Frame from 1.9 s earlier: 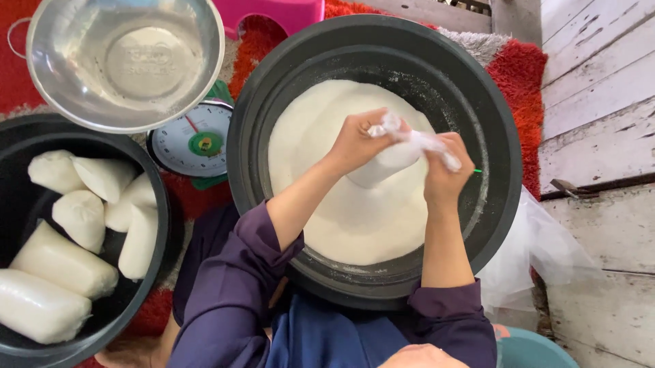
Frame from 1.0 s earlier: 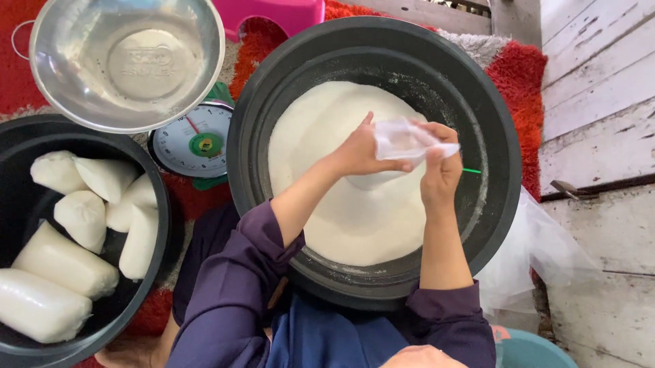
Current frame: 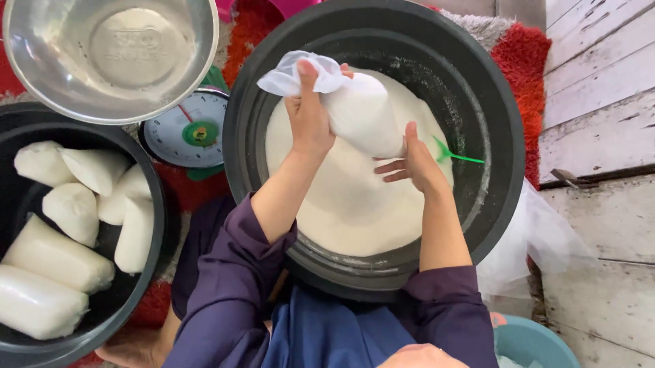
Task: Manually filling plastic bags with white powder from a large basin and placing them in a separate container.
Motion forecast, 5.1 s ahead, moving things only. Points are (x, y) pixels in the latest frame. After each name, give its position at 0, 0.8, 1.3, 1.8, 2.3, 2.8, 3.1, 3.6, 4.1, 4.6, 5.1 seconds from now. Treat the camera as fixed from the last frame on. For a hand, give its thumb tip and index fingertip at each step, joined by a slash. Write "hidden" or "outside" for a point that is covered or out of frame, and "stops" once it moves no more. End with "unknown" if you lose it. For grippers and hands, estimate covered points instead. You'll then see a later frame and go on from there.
clear plastic bag for white powder: (353, 108) (425, 124) (447, 127) (450, 127) (453, 127) (454, 128) (459, 128) (462, 127) (470, 129) stops
left hand: (302, 67)/(326, 65) (357, 84)/(396, 98) (372, 102)/(370, 84) (408, 123)/(379, 103) (393, 109)/(385, 109) (386, 99)/(386, 105) (383, 99)/(381, 108) stops
right hand: (415, 121)/(385, 136) (499, 134)/(465, 120) (534, 142)/(496, 129) (531, 144)/(493, 133) (534, 143)/(498, 134) (536, 142)/(504, 131) (545, 142)/(517, 128) (544, 141)/(516, 123) (551, 151)/(533, 121) stops

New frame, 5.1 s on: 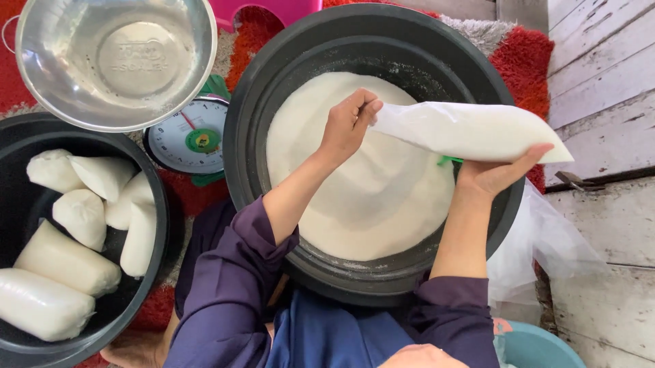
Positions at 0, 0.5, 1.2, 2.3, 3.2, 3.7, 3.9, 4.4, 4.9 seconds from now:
right hand: (548, 153)/(530, 121) (544, 150)/(528, 122) (543, 147)/(522, 117) (541, 148)/(524, 120) (546, 152)/(529, 119) (556, 158)/(535, 117) stops

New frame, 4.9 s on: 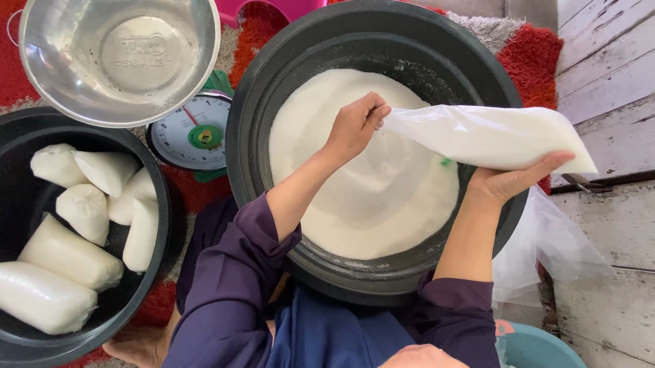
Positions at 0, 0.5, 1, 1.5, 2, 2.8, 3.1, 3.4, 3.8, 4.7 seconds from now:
left hand: (386, 109)/(382, 119) (387, 108)/(384, 115) (388, 116)/(383, 121) (385, 111)/(382, 117) (389, 112)/(385, 118) (387, 111)/(386, 113) (389, 116)/(388, 115) (390, 116)/(389, 116) (383, 109)/(379, 114) (375, 94)/(375, 97)
right hand: (568, 165)/(552, 123) (569, 167)/(552, 123) (572, 169)/(560, 126) (572, 172)/(561, 126) (577, 174)/(567, 126) (572, 173)/(566, 127) (572, 171)/(558, 122) (573, 171)/(560, 124) (575, 180)/(568, 126) (579, 177)/(590, 131)

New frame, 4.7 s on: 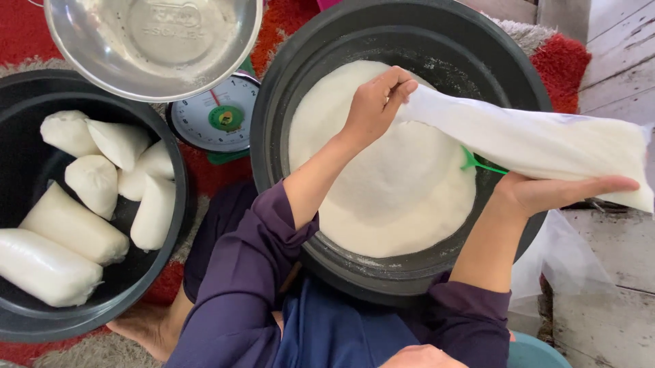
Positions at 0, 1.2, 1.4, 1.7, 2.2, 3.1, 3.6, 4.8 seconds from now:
clear plastic bag for white powder: (530, 141) (540, 158) (543, 168) (547, 176) (554, 188) (560, 158) (540, 94) (502, 110)
left hand: (411, 87)/(412, 90) (436, 114)/(434, 116) (445, 129)/(441, 132) (452, 132)/(445, 141) (454, 152)/(451, 156) (434, 148)/(434, 155) (398, 110)/(407, 113) (375, 95)/(381, 96)
right hand: (616, 194)/(628, 147) (644, 198)/(644, 162) (651, 206)/(650, 176) outside/(648, 180) outside/(635, 193) outside/(652, 143) (553, 114)/(630, 84) (558, 125)/(578, 128)

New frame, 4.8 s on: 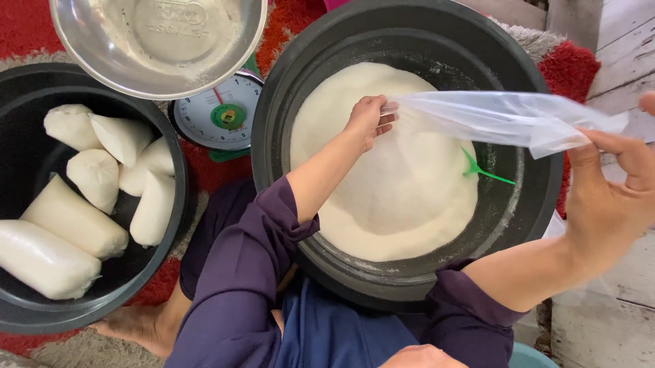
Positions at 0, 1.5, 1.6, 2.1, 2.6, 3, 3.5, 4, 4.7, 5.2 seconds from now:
clear plastic bag for white powder: (507, 118) (525, 134) (525, 139) (514, 132) (523, 144) (522, 143) (510, 143) (521, 106) (516, 139) (520, 139)
left hand: (379, 99)/(385, 99) (412, 111)/(404, 74) (410, 105)/(407, 82) (398, 98)/(406, 93) (388, 68)/(406, 73) (400, 92)/(408, 80) (386, 86)/(394, 78) (405, 109)/(408, 88) (398, 83)/(398, 62) (402, 89)/(407, 80)
right hand: (564, 134)/(584, 137) (649, 132)/(652, 126) outside/(651, 143) (633, 132)/(629, 135) (654, 133)/(648, 140) (644, 128)/(629, 132) (620, 123)/(609, 139) (600, 156)/(649, 108) (595, 121)/(619, 124) (648, 130)/(652, 135)

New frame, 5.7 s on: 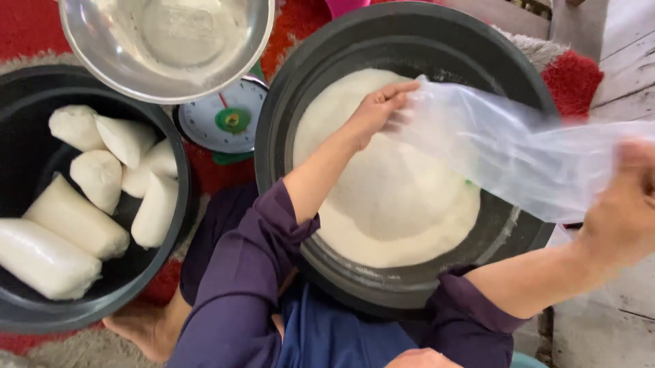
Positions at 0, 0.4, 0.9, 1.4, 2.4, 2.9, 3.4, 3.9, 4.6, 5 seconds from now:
clear plastic bag for white powder: (527, 158) (526, 140) (528, 142) (523, 148) (540, 169) hidden hidden hidden hidden hidden
left hand: (404, 100)/(416, 88) (402, 99)/(410, 82) (398, 97)/(406, 80) (401, 95)/(412, 83) (419, 117)/(420, 90) (415, 105)/(419, 99) (418, 119)/(418, 95) (406, 110)/(406, 118) (386, 102)/(391, 94) (108, 135)/(70, 111)
right hand: (631, 143)/(629, 147) (641, 154)/(645, 150) (633, 153)/(636, 153) (626, 145)/(624, 163) outside/(638, 179) unknown

